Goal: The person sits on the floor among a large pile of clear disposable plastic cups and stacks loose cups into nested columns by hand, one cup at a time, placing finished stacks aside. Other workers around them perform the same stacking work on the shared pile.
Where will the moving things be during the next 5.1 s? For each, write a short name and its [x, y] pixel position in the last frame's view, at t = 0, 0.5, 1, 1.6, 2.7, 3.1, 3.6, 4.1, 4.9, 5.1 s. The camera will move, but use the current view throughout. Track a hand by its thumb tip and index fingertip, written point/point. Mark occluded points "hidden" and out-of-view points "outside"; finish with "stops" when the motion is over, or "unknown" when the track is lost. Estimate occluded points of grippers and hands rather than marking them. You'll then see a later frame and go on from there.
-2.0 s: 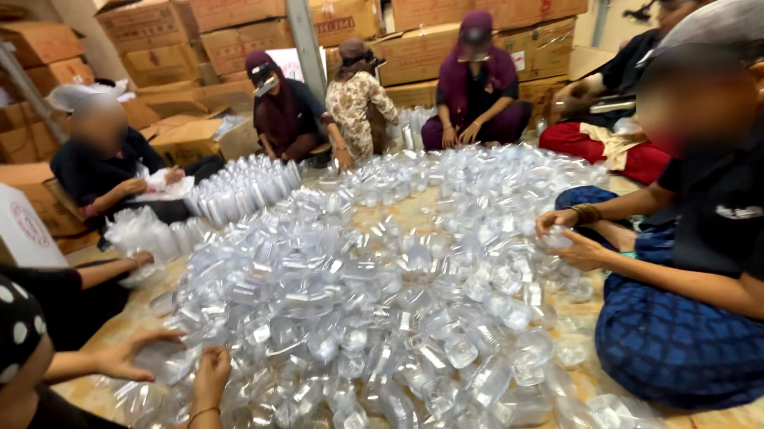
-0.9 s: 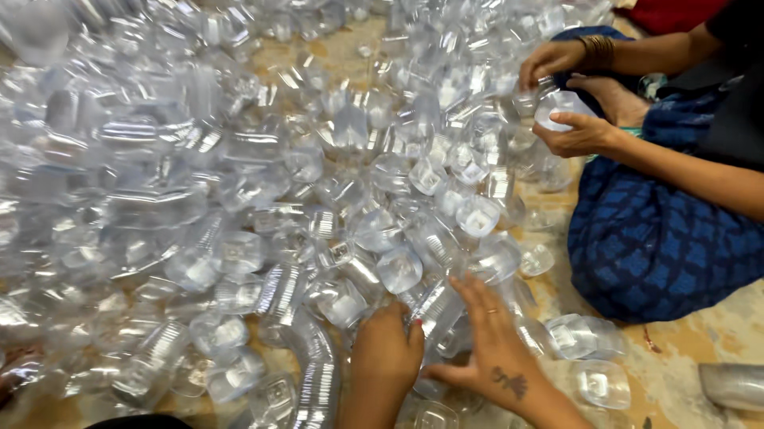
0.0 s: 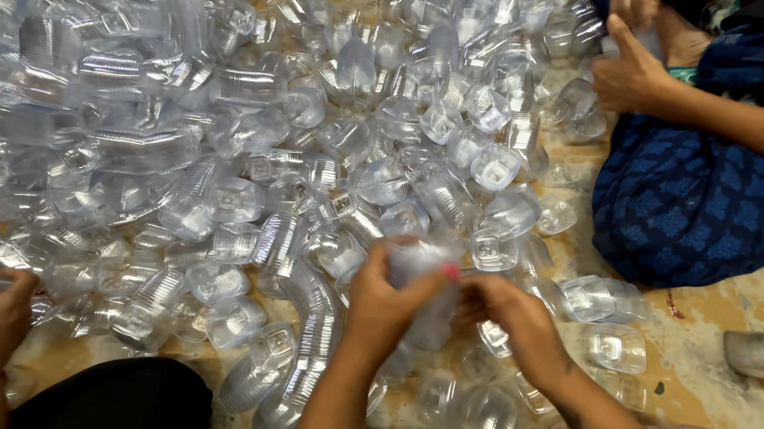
long stack of clear plastic cups: [424, 292] [408, 274] [469, 274] [470, 287] [509, 290] [522, 306] [519, 303] [533, 309] [525, 309] [500, 324]
left hand: [443, 276]/[423, 244] [397, 240]/[425, 260] [475, 322]/[437, 262] [465, 278]/[445, 245] [533, 329]/[492, 252] [554, 347]/[512, 267] [553, 347]/[498, 268] [559, 358]/[516, 272] [550, 376]/[512, 285] [543, 355]/[473, 279]
right hand: [494, 297]/[466, 288] [451, 342]/[446, 321] [511, 294]/[513, 280] [482, 333]/[484, 261] [559, 251]/[533, 243] [567, 253]/[547, 254] [565, 256]/[547, 256] [568, 255]/[549, 252] [568, 252]/[541, 245] [550, 253]/[499, 233]

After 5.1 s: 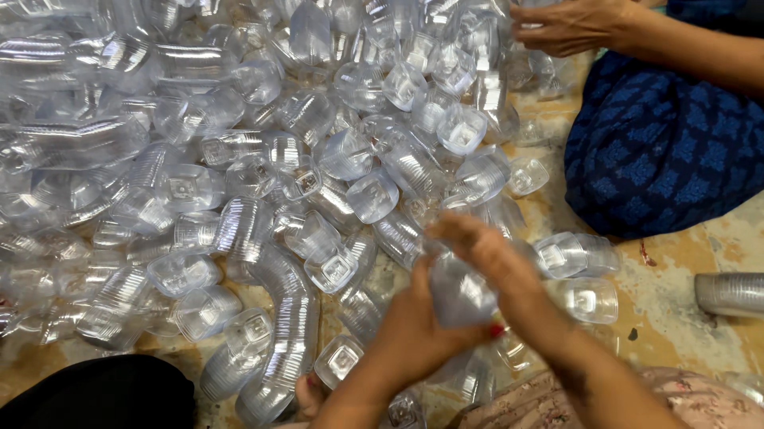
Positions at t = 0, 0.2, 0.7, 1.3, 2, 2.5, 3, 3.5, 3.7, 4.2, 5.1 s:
long stack of clear plastic cups: [460, 296] [417, 280] [412, 299] [426, 326] [469, 311] [447, 312] [393, 244] [420, 262] [413, 254] [427, 251] [437, 248]
short stack of clear plastic cups: hidden [465, 253] [454, 263] [478, 225] hidden hidden hidden hidden hidden hidden hidden
left hand: [498, 320]/[439, 254] [433, 253]/[385, 215] [381, 226]/[435, 262] [433, 251]/[437, 258] [446, 259]/[457, 258] [423, 251]/[445, 271] [349, 225]/[394, 216] [350, 252]/[371, 227] [326, 233]/[366, 225] [389, 253]/[371, 219] [397, 249]/[378, 227]
right hand: [499, 228]/[456, 211] [517, 200]/[512, 186] [444, 284]/[442, 238] [516, 207]/[476, 198] [530, 215]/[479, 218] [462, 242]/[463, 216] [426, 284]/[427, 235] [457, 293]/[456, 218] [487, 251]/[477, 203] [517, 230]/[502, 207] [513, 242]/[512, 203]

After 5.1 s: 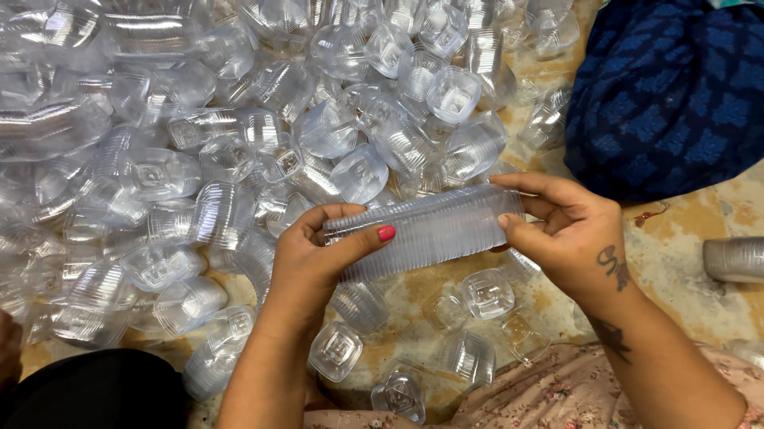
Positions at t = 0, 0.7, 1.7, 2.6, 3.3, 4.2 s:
left hand: [381, 235]/[363, 212] [387, 233]/[364, 209] [395, 233]/[369, 209] [402, 235]/[372, 212] [413, 238]/[381, 213] [416, 238]/[383, 211]
right hand: [504, 221]/[502, 181] [495, 217]/[499, 178] [482, 221]/[493, 174] [479, 224]/[489, 180] [476, 221]/[489, 182] [471, 223]/[487, 185]

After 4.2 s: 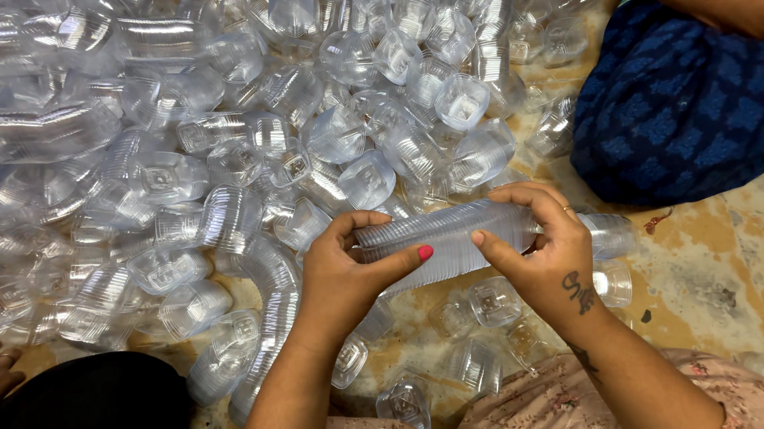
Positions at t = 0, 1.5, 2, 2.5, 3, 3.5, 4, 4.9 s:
left hand: [421, 251]/[389, 223] [429, 255]/[387, 224] [433, 256]/[387, 223] [435, 257]/[389, 224] [438, 261]/[392, 225] [442, 260]/[394, 222] [447, 258]/[397, 217] [453, 261]/[406, 215]
right hand: [475, 237]/[492, 199] [467, 243]/[488, 204] [464, 245]/[486, 205] [460, 247]/[486, 205] stops

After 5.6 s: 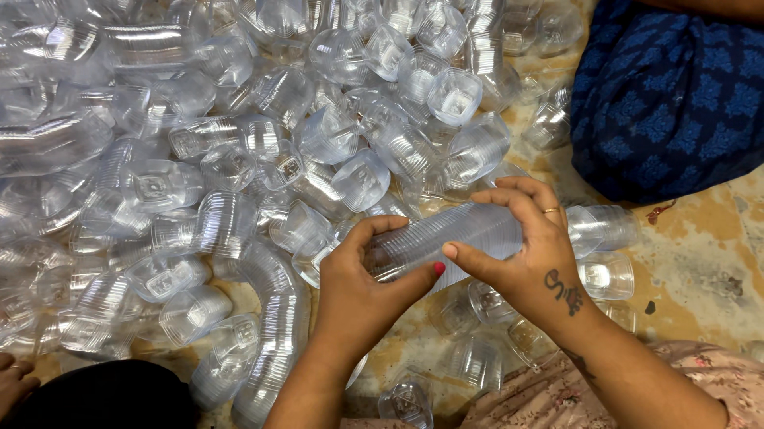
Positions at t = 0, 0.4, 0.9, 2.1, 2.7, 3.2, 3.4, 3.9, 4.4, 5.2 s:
long stack of clear plastic cups: [444, 243] [440, 245] [485, 243] outside stops
stack of clear plastic cups: hidden hidden [401, 265] [420, 230] [483, 263] [489, 257] [468, 249] [491, 265] [409, 224] [459, 235]
short stack of clear plastic cups: [600, 228] [600, 228] [600, 228] [600, 228] [600, 228] [600, 228] [600, 228] [533, 247] hidden hidden
left hand: [437, 268]/[403, 225] [435, 272]/[402, 230] [404, 260]/[410, 214] [434, 239]/[401, 204] [493, 286]/[462, 250] [486, 274]/[462, 207] [455, 235]/[459, 212] [497, 314]/[452, 253] [439, 247]/[402, 212] [472, 300]/[431, 227]
right hand: [449, 256]/[478, 202] [447, 261]/[471, 207] [503, 262]/[486, 196] [568, 200]/[577, 159] [534, 251]/[489, 226] [553, 259]/[526, 202] [562, 292]/[519, 245] [526, 231]/[504, 212] [469, 229]/[473, 191] [519, 204]/[508, 195]

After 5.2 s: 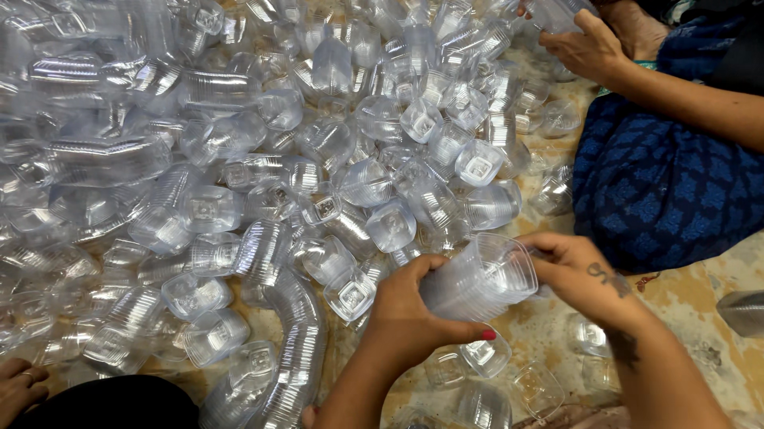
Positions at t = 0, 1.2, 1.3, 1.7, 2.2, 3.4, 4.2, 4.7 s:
stack of clear plastic cups: [472, 281] [482, 283] [475, 286] [492, 293] [493, 302] [439, 236] [481, 249] [503, 248]
clear plastic cup: [554, 189] [526, 191] [556, 179] [531, 240] hidden hidden hidden hidden
left hand: [489, 337]/[450, 272] [494, 332]/[450, 277] [493, 326]/[452, 276] [502, 336]/[475, 312] [500, 315]/[468, 313] [440, 257]/[430, 230] [434, 256]/[418, 221] [459, 278]/[436, 221]
right hand: [521, 260]/[511, 252] [541, 215]/[538, 209] [576, 205]/[562, 205] [542, 237]/[530, 225] [530, 239]/[502, 236] [451, 316]/[456, 239] [501, 291]/[533, 213] [531, 297]/[564, 214]

